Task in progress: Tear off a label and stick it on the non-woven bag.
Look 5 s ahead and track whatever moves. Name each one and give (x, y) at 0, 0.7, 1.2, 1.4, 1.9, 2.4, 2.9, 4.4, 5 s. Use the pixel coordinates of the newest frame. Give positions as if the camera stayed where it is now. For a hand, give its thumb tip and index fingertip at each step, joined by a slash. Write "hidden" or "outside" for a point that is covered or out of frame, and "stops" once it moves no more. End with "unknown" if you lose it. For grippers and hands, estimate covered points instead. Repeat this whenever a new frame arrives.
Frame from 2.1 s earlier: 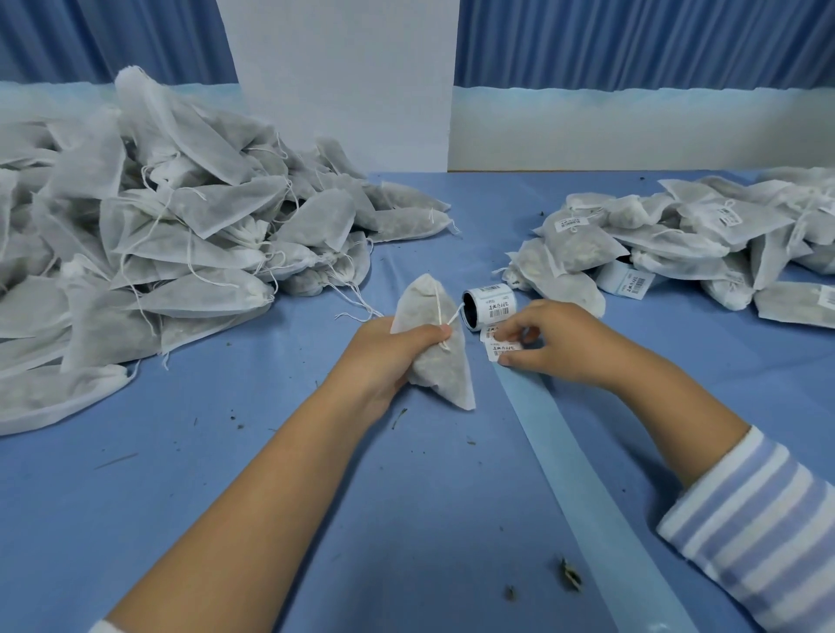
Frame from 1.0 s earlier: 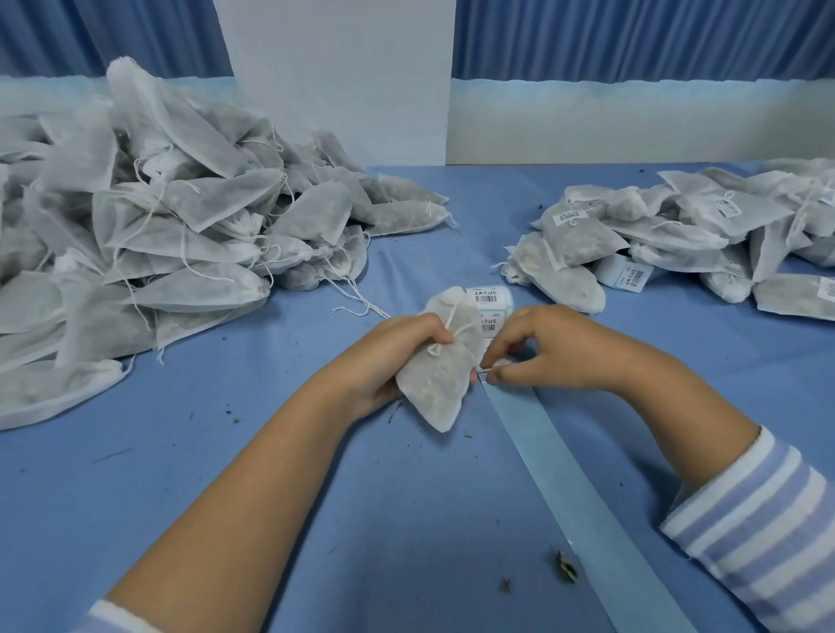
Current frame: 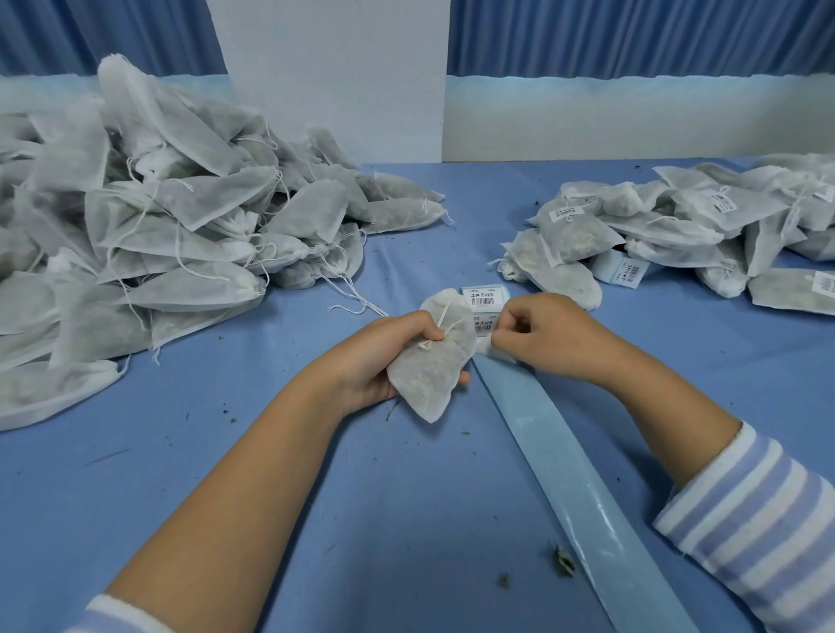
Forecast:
white non-woven drawstring bag: (433, 356) (440, 382) (478, 380) (484, 379) (487, 380) (484, 382) (418, 361) (444, 322) (435, 307)
white barcode label: (493, 348) (502, 349) (504, 352) (504, 352) (503, 349) (520, 328) (516, 303) (448, 303) (436, 289)
left hand: (440, 337)/(470, 335) (451, 363)/(457, 365) (481, 393)/(456, 377) (483, 391)/(461, 373) (482, 391)/(461, 373) (486, 389)/(464, 372) (431, 338)/(440, 332) (462, 326)/(481, 313) (421, 280)/(447, 286)
right hand: (492, 336)/(506, 346) (493, 333)/(510, 345) (498, 342)/(505, 351) (498, 337)/(507, 348) (497, 332)/(509, 344) (522, 305)/(529, 314) (529, 284)/(531, 301) (462, 310)/(457, 317) (475, 298)/(456, 278)

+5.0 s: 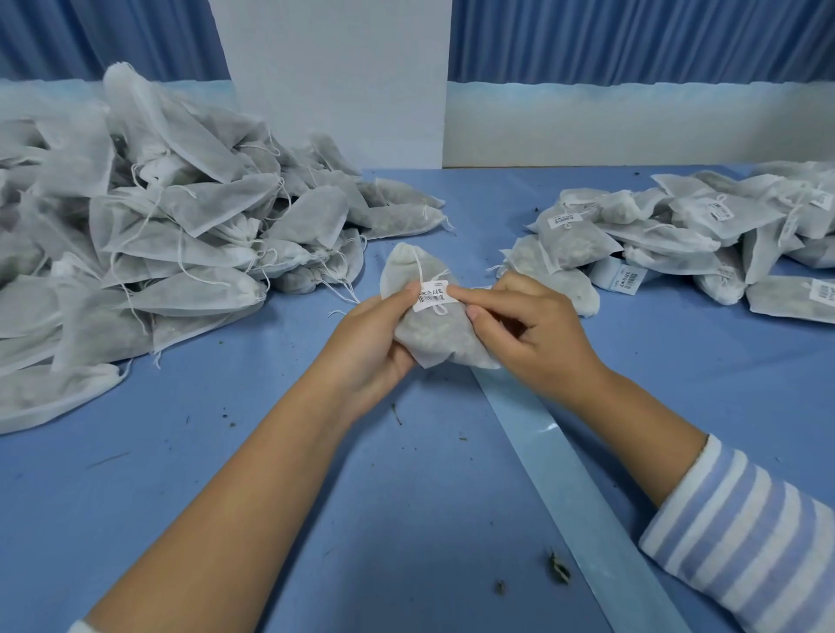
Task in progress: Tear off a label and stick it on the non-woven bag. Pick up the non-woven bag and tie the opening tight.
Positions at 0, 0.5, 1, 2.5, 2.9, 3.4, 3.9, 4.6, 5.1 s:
white non-woven drawstring bag: (433, 313) (430, 314) (486, 298) (606, 296) stops
white barcode label: (434, 295) (427, 297) (489, 284) (604, 288) stops
white non-woven drawstring bag: (278, 257) (278, 257) (278, 257) (278, 257) (278, 257) (278, 257) (399, 322) (407, 347) (404, 365)
left hand: (420, 286)/(446, 293) (406, 283)/(438, 295) (455, 290)/(470, 281) (400, 291)/(408, 286) (332, 318)/(345, 321) (331, 283)/(333, 237) (432, 312)/(443, 332) (433, 347)/(443, 355) (430, 322)/(439, 347)
right hand: (473, 304)/(454, 284) (469, 305)/(441, 283) (490, 284)/(509, 271) (470, 262)/(465, 261) (356, 293)/(364, 289) (351, 271)/(355, 288) (459, 265)/(453, 277) (445, 337)/(438, 334) (481, 317)/(462, 312)

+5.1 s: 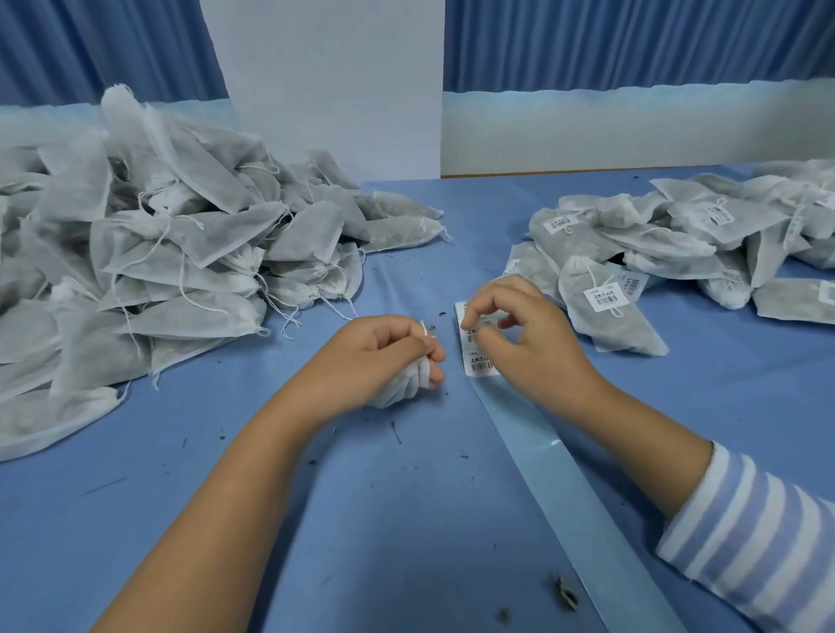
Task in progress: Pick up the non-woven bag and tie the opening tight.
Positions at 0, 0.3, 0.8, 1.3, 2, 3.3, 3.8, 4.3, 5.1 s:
white non-woven drawstring bag: (403, 381) (405, 381) (401, 376) (406, 379) (403, 365) (399, 374) (392, 372) (395, 364) (342, 358)
left hand: (428, 337)/(437, 363) (431, 343)/(431, 366) (424, 342)/(430, 355) (433, 355)/(437, 369) (430, 343)/(433, 355) (425, 328)/(437, 347) (429, 326)/(428, 345) (450, 361)/(446, 368) (399, 323)/(396, 337)
right hand: (480, 330)/(460, 326) (440, 352)/(433, 348) (441, 350)/(446, 350) (441, 360)/(420, 338) (438, 353)/(435, 364) (437, 342)/(432, 335) (442, 332)/(435, 332) (448, 322)/(443, 322) (439, 330)/(435, 337)

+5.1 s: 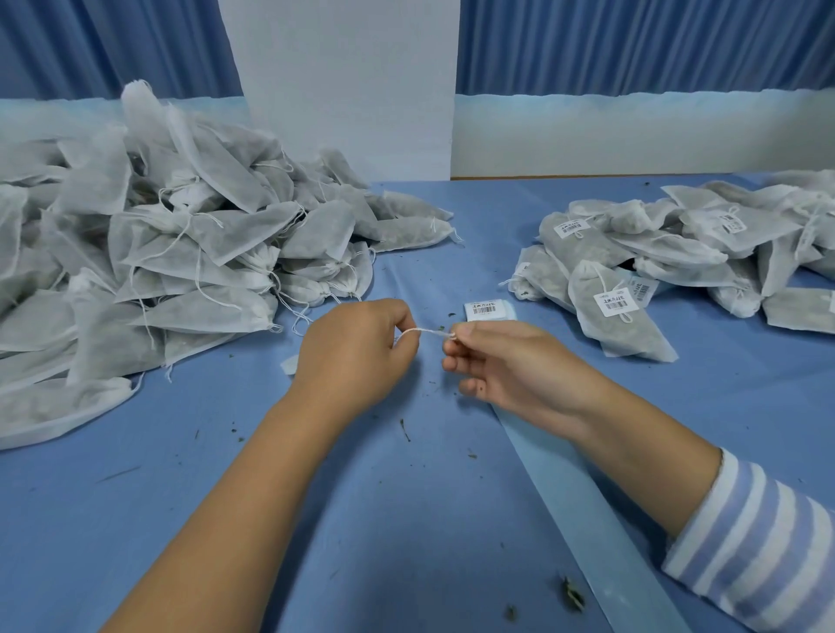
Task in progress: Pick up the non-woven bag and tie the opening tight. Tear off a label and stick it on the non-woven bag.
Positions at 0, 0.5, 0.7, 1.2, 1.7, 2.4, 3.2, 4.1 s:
white non-woven drawstring bag: (352, 355) (377, 353) (396, 344) (412, 333) (427, 331) (416, 340) (419, 344) (426, 356)
left hand: (411, 323)/(407, 336) (436, 361)/(426, 327) (412, 363)/(404, 320) (408, 272)/(420, 305) (440, 300)/(440, 312) (419, 326)/(421, 332) (424, 332)/(425, 337) (426, 341)/(435, 338)
right hand: (450, 330)/(446, 336) (486, 294)/(483, 300) (510, 283)/(507, 286) (448, 332)/(440, 337) (446, 346)/(437, 345) (481, 386)/(476, 363) (486, 355)/(491, 362) (490, 362)/(496, 369)

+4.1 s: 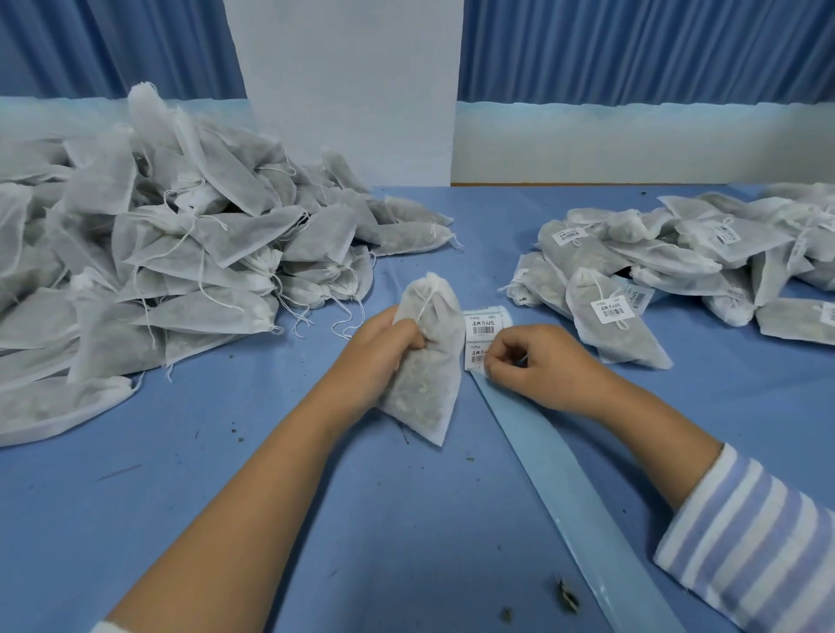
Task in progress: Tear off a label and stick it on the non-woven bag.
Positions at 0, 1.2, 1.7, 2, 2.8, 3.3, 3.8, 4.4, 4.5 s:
white non-woven drawstring bag: (425, 359) (442, 382) (468, 358) (472, 354) (460, 350) (457, 335) (446, 334) (466, 327) (490, 312)
white barcode label: (485, 367) (504, 347) (488, 302) (495, 298) (464, 327) (457, 315) (444, 317) (465, 309) (490, 296)
left hand: (426, 344)/(435, 342) (442, 353)/(436, 361) (481, 346)/(474, 340) (477, 350)/(477, 339) (476, 350)/(462, 331) (438, 318)/(458, 325) (428, 321)/(451, 317) (448, 309)/(457, 311) (449, 307)/(455, 316)
right hand: (488, 366)/(494, 374) (517, 326)/(522, 337) (509, 287)/(504, 300) (515, 290)/(509, 299) (468, 335)/(468, 342) (491, 311)/(466, 316) (473, 328)/(454, 311) (461, 330)/(464, 293) (492, 313)/(494, 279)

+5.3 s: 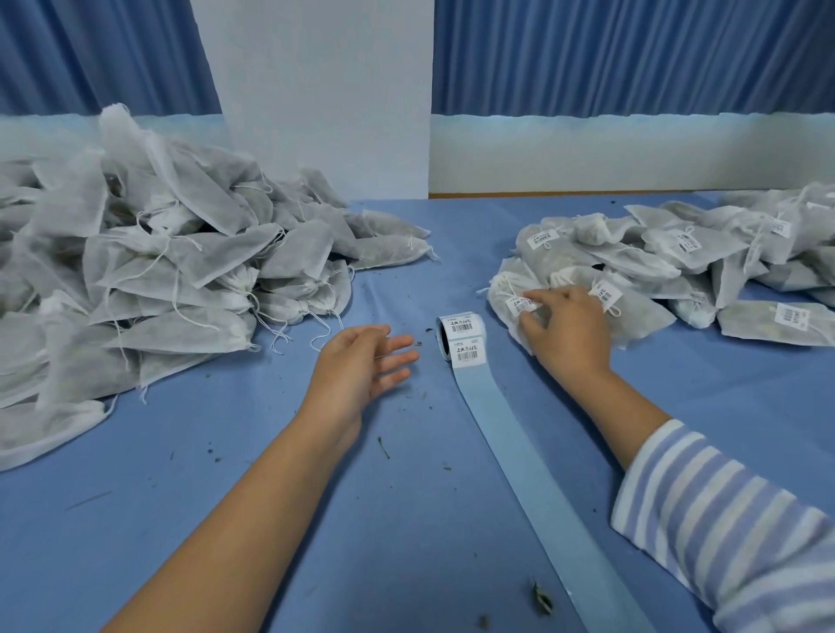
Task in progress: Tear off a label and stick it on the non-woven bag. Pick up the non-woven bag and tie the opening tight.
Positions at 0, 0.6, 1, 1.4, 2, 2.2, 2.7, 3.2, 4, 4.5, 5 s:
white non-woven drawstring bag: (300, 252) (300, 252) (300, 252) (318, 268) (386, 351) (379, 364) (384, 366) (390, 395) (385, 385) (390, 393) (386, 388)
left hand: (383, 329)/(391, 328) (343, 333)/(358, 329) (314, 321)/(328, 316) (312, 304)/(320, 281) (387, 321)/(392, 339) (386, 319)/(394, 334) (390, 320)/(402, 295) (418, 351)/(430, 374) (402, 337)/(412, 348) (406, 350)/(408, 365) (399, 336)/(409, 346)
right hand: (526, 311)/(528, 293) (358, 309)/(356, 321) (327, 285)/(340, 298) (339, 288)/(338, 303) (394, 300)/(396, 316) (395, 300)/(401, 312) (407, 341)/(398, 348) (417, 342)/(407, 331) (424, 345)/(423, 353) (415, 356)/(403, 348) (417, 345)/(412, 339)

